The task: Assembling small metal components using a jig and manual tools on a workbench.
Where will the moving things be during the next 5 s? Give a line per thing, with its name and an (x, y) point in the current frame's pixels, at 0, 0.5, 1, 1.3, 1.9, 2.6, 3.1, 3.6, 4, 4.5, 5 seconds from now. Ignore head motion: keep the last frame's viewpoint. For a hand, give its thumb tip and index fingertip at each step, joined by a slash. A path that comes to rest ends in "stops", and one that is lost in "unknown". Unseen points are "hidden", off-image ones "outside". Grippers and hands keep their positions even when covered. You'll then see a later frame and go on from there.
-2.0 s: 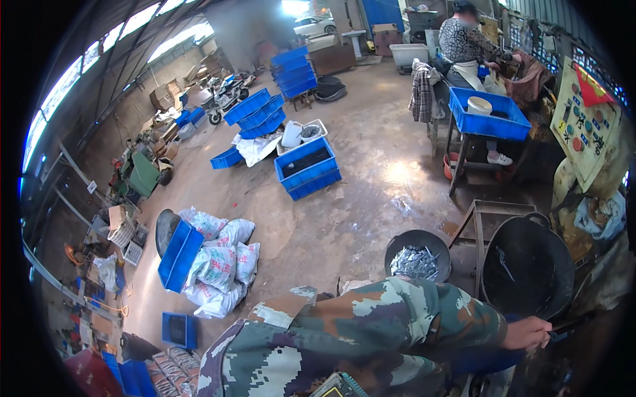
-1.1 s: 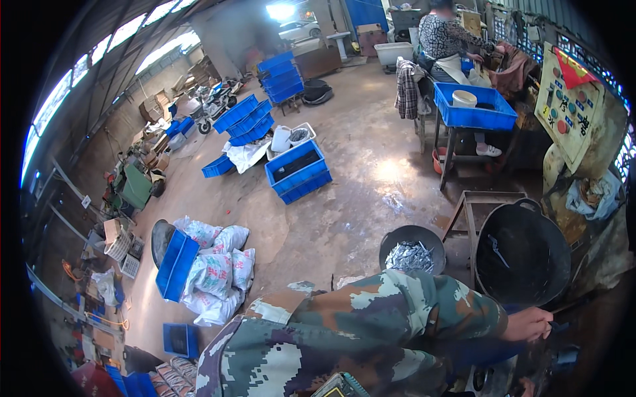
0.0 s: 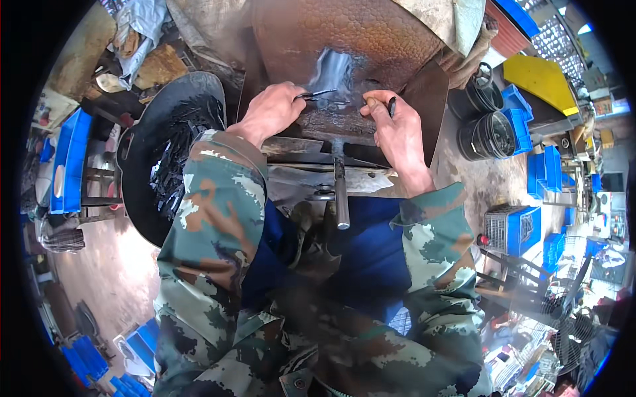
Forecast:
rusty jig with lever handle: (338, 134) (338, 134) (338, 134) (338, 134) (338, 134) (345, 106) (369, 75) (354, 74) (346, 69) (343, 70) (349, 69)
dark metal piece with bright tip: (392, 105) (392, 93) (400, 99) (415, 103) (410, 120) (407, 63) (404, 32) (392, 23) stops
steel plier half: (338, 94) (346, 71) (372, 94) (381, 101) (414, 114) hidden hidden hidden hidden hidden hidden
steel plier half: (313, 95) (322, 70) (328, 72) (332, 96) (314, 91) (303, 65) (294, 45) (299, 42) (306, 42) (304, 45) (309, 42)
left hand: (304, 100)/(303, 94) (325, 80)/(327, 85) (319, 82)/(326, 84) (315, 100)/(323, 94) (310, 92)/(307, 92) (330, 56)/(327, 58) (342, 52)/(341, 52) (320, 47)/(321, 48) (173, 168)/(174, 163) (183, 185)/(182, 176) (145, 146)/(145, 142)
right hand: (376, 104)/(372, 100) (373, 84)/(366, 80) (376, 87)/(369, 85) (396, 86)/(379, 86) (407, 109)/(396, 109) (365, 143)/(362, 126) (376, 29)/(379, 29) (368, 20)/(370, 23) stops

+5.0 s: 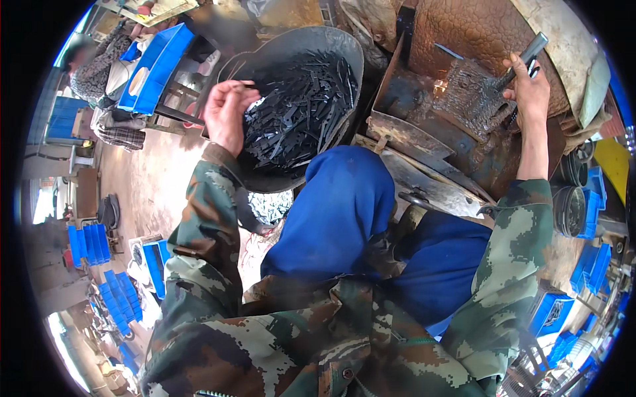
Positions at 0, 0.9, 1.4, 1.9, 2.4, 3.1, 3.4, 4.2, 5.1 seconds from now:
rusty jig with lever handle: (479, 97) (473, 94) (473, 99) (468, 96) (462, 101) (471, 96) (480, 102) (472, 97) (498, 112)
steel plier half: hidden (317, 85) (313, 78) (359, 22) (469, 24) (456, 24) (481, 42) (457, 33) (498, 48)
left hand: (245, 90)/(247, 86) (325, 91)/(311, 82) (306, 89)/(307, 84) (350, 39)/(363, 23) (465, 36)/(473, 29) (459, 36)/(461, 40) (482, 52)/(476, 58) (464, 44)/(464, 51) (491, 62)/(485, 68)

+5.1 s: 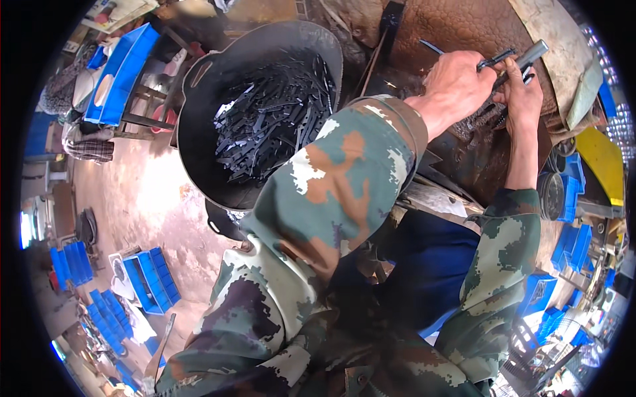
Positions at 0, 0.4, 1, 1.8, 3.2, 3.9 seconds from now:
rusty jig with lever handle: (482, 115) (485, 120) (463, 116) (459, 152) stops
dark metal piece with bright tip: (527, 77) (531, 81) (518, 121) (502, 152) (537, 165) (544, 181)
steel plier half: (432, 48) (439, 52) (469, 78) (454, 112) (498, 145) (504, 152)
steel plier half: (495, 60) (499, 62) (458, 38) (446, 98) (443, 93) (454, 110)
left hand: (487, 75)/(478, 78) (492, 76)/(483, 79) (463, 58)/(457, 63) (437, 105)/(434, 100) (436, 100)/(438, 100) (438, 111)/(441, 112)
right hand: (508, 61)/(507, 62) (512, 62)/(510, 62) (500, 101)/(497, 98) (487, 145)/(482, 137) (534, 145)/(519, 140) (536, 164)/(524, 156)

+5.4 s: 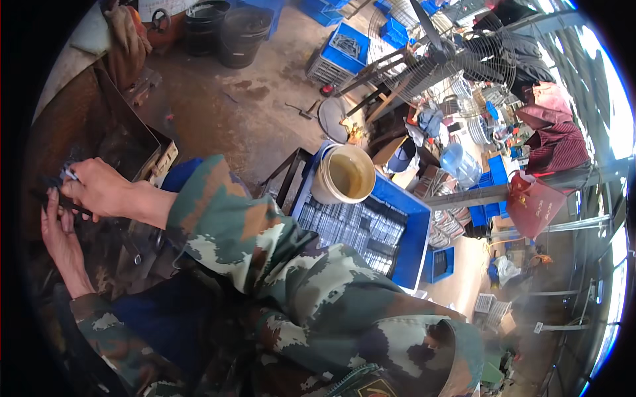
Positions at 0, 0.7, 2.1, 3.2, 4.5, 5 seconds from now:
rusty jig with lever handle: (101, 203) (101, 203) (101, 203) (101, 203) (79, 190) (83, 173)
dark metal piece with bright tip: (72, 198) hidden hidden (200, 177) (54, 127) hidden
steel plier half: (70, 184) (352, 162) hidden hidden hidden hidden
steel plier half: (50, 197) hidden hidden (42, 224) (52, 196) (50, 200)
left hand: (57, 197)/(58, 189) (57, 191)/(64, 178) (42, 220)/(44, 205) (43, 223)/(48, 211) unknown
right hand: (72, 188)/(77, 198) (364, 168)/(367, 164) (402, 187)/(403, 186) (171, 175)/(158, 170) (49, 155)/(53, 145) unknown

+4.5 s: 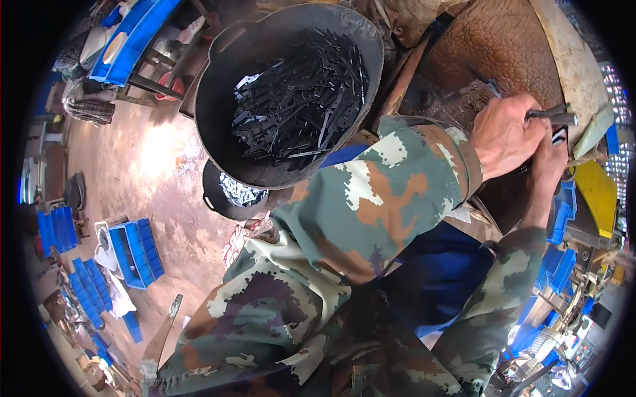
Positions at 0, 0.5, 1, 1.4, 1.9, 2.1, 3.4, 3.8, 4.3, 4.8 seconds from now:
rusty jig with lever handle: (475, 114) (482, 115) (488, 114) (488, 115) (492, 116) (482, 113) (485, 115) stops
dark metal piece with bright tip: (558, 136) (563, 114) (561, 113) (560, 114) (563, 114) (556, 109) (557, 111) stops
steel plier half: (493, 89) (474, 66) (474, 66) (475, 68) (478, 68) (471, 65) stops
dark steel plier half: (542, 113) (550, 130) (418, 52) (343, 89) (330, 97) (319, 96) (291, 83) (273, 85) (239, 77) (250, 73)
left hand: (536, 119)/(530, 118) (538, 135)/(535, 134) (426, 70)/(415, 64) (350, 101)/(335, 73) (333, 108)/(323, 89) (319, 112)/(309, 97) (295, 102)/(295, 95) (287, 93)/(288, 87) (241, 85)/(244, 86) (250, 82)/(250, 89)
right hand: (540, 118)/(539, 116) (548, 94)/(539, 94) (547, 93)/(538, 93) (546, 93)/(540, 93) (548, 92)/(541, 93) (544, 90)/(538, 92) (545, 92)/(540, 92) stops

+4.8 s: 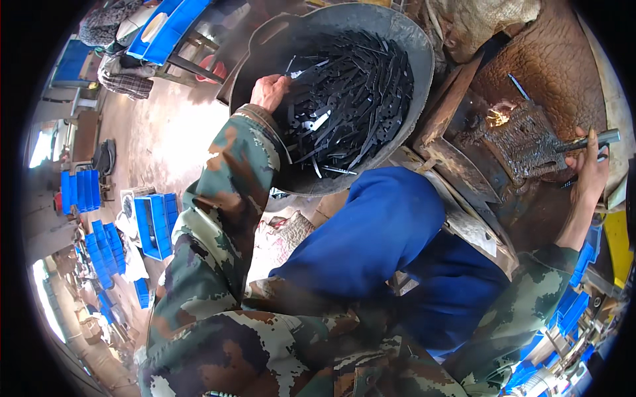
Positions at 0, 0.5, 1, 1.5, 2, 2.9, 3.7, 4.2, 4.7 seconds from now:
rusty jig with lever handle: (528, 142) (526, 143) (530, 143) (528, 142) (529, 148) (529, 144) (518, 128) (540, 185) (509, 198)
dark metal piece with bright tip: (601, 155) (599, 154) (602, 155) (600, 153) (599, 155) (598, 147) (596, 149) (581, 206) (501, 261)
steel plier half: (520, 87) (517, 89) (520, 88) (518, 88) (522, 92) (522, 90) (516, 87) (511, 91) (538, 127)
dark steel plier half: (288, 69) (300, 70) hidden hidden hidden (314, 82) (579, 135) (577, 126) (568, 140)
left hand: (288, 78)/(288, 85) (313, 79)/(291, 74) (330, 88)/(314, 87) (340, 93)/(323, 91) (325, 92)/(317, 93) (319, 100)/(333, 104) (574, 145)/(571, 148) (570, 137)/(563, 135) (522, 159)/(512, 149)
right hand: (589, 132)/(584, 132) (591, 132)/(582, 133) (589, 132)/(586, 134) (589, 129)/(585, 132) (590, 130)/(582, 130) (589, 125)/(583, 126) (588, 130)/(586, 129) (569, 181)/(570, 171) (493, 261)/(496, 244)

